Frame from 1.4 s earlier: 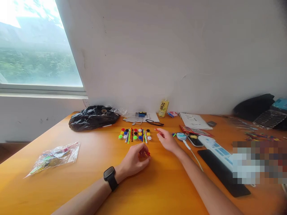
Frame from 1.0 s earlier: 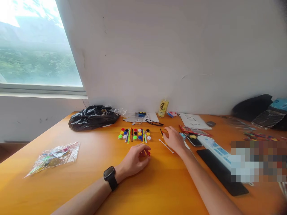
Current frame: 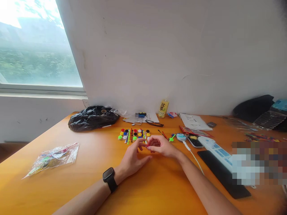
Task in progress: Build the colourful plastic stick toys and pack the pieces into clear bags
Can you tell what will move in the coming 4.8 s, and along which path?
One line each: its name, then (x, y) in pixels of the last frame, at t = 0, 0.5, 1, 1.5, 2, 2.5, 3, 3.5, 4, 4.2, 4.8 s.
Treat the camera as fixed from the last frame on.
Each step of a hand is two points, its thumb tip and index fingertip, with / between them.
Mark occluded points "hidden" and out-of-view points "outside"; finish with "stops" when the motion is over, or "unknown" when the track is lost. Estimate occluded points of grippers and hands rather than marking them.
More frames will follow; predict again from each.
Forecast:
red plastic disc: (148, 145) (157, 137) (153, 132) stops
green plastic disc: (171, 139) hidden hidden hidden (169, 136) (168, 133) (144, 143) (145, 151) (149, 156) (148, 155) (157, 138)
green plastic stick: (172, 138) hidden hidden hidden hidden (168, 131) (144, 141) (146, 143) (160, 134) hidden hidden
left hand: (149, 155)/(147, 143) (147, 157)/(148, 158) (147, 158)/(149, 159) (147, 159)/(149, 159) (147, 159)/(149, 160) (147, 157)/(149, 155) (146, 146)/(144, 143) (146, 153)/(148, 152) (149, 159)/(149, 157) (149, 157)/(149, 152) (150, 160)/(151, 156)
right hand: (147, 146)/(149, 145) (158, 140)/(159, 139) (155, 140)/(153, 136) (166, 135)/(168, 135) (167, 135)/(168, 135) (170, 133)/(167, 130) (145, 143)/(145, 142) (149, 146)/(148, 146) (163, 137)/(161, 135) (156, 142)/(157, 141) (157, 139)/(157, 140)

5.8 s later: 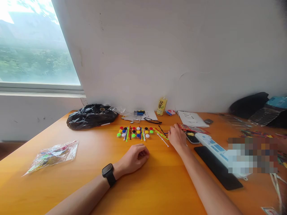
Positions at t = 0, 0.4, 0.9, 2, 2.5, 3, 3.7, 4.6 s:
blue plastic disc: (170, 131) (162, 126) (145, 142) (143, 144) (143, 149) (146, 151) (147, 148) (155, 138)
blue plastic stick: (169, 133) (162, 128) (146, 142) (144, 144) (152, 145) (161, 137) hidden hidden
left hand: (147, 157)/(149, 158) (146, 153)/(148, 150) (144, 145)/(144, 142) (143, 145)/(144, 144) (145, 150)/(147, 149) (147, 153)/(147, 153) (147, 150)/(147, 151) (147, 155)/(148, 156)
right hand: (170, 131)/(170, 131) (162, 126)/(162, 127) (144, 136)/(144, 142) (143, 145)/(143, 140) (146, 146)/(145, 143) (159, 130)/(161, 126) (150, 138)/(152, 140) (155, 137)/(156, 137)

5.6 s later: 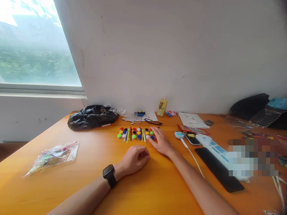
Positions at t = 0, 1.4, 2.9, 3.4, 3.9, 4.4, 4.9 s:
black smartphone: (218, 168) (212, 164) (216, 168) stops
left hand: (148, 157)/(149, 159) (146, 156)/(147, 157) (128, 133)/(122, 126) (130, 130)/(125, 123) (127, 128)/(126, 123) (128, 130)/(128, 126) (128, 130)/(128, 127)
right hand: (149, 137)/(150, 128) (208, 164)/(215, 162) (149, 141)/(156, 130) (152, 128)/(151, 125) (156, 126)/(154, 127) (163, 138)/(164, 139) (161, 141)/(162, 142)

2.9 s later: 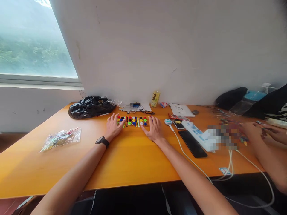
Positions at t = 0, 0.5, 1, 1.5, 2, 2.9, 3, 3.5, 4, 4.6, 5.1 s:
white plastic stick: hidden hidden hidden (151, 125) (152, 126) hidden hidden hidden hidden hidden (147, 120)
left hand: (125, 120)/(119, 115) (126, 118)/(122, 112) (123, 116)/(123, 112) (125, 118)/(125, 115) (125, 118)/(125, 115) (126, 119)/(125, 116) (126, 119)/(126, 115) (134, 124)/(133, 112) (139, 131)/(139, 118) (124, 114)/(125, 114) (118, 116)/(118, 116)
right hand: (142, 126)/(148, 117) (146, 116)/(145, 114) (149, 115)/(148, 116) (154, 124)/(155, 125) (152, 126)/(154, 127) (146, 119)/(144, 118) (145, 118)/(143, 116) (137, 124)/(137, 116) (138, 123)/(137, 116) (141, 118)/(139, 113) (138, 102)/(137, 103)

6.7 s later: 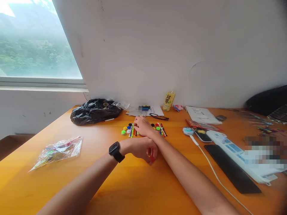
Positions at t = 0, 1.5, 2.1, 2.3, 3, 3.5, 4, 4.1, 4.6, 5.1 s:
red plastic disc: (152, 156) (145, 118) (145, 119) (144, 118) (144, 118) (143, 119) (142, 117) (142, 116) (142, 114) (141, 114)
red plastic stick: (136, 131) (149, 117) (148, 117) (147, 117) (146, 118) (146, 119) (147, 120) (149, 121) (143, 114) (142, 114)
left hand: (152, 165)/(154, 164) (148, 126)/(150, 118) (148, 123)/(150, 120) (148, 122)/(149, 120) (148, 124)/(149, 121) (149, 124)/(147, 124) (146, 121)/(148, 114) (147, 124)/(150, 117) (142, 115)/(142, 114) (139, 114)/(140, 112)
right hand: (135, 125)/(135, 129) (151, 120)/(150, 117) (151, 120)/(153, 117) (150, 118)/(152, 116) (150, 121)/(154, 121) (149, 121)/(153, 122) (153, 119)/(153, 120) (153, 120)/(152, 120) (151, 105)/(146, 96) (154, 101)/(156, 116)

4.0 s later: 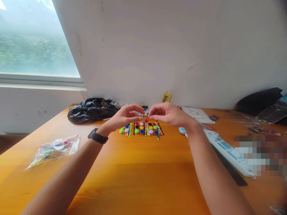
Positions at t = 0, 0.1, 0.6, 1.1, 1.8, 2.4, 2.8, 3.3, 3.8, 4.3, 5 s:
red plastic disc: (140, 116) (140, 115) (140, 113) (139, 113) (138, 117) (138, 121) (139, 124) (142, 157) stops
red plastic stick: (145, 118) (147, 119) (141, 113) (140, 113) (135, 139) (137, 121) (138, 124) (140, 157) (142, 156) stops
left hand: (144, 119)/(146, 113) (145, 123)/(148, 115) (140, 114)/(140, 113) (138, 112)/(138, 111) (134, 136)/(132, 137) (140, 126)/(134, 123) (137, 126)/(135, 124) (128, 129)/(127, 127) stops
right hand: (150, 118)/(150, 118) (150, 119)/(150, 119) (149, 104)/(144, 95) (152, 100)/(153, 115) (149, 105)/(152, 117) (141, 121)/(141, 121) (142, 126)/(144, 126) (142, 156)/(144, 150) (133, 131)/(130, 132) (133, 132)/(131, 132) (131, 131)/(130, 130)

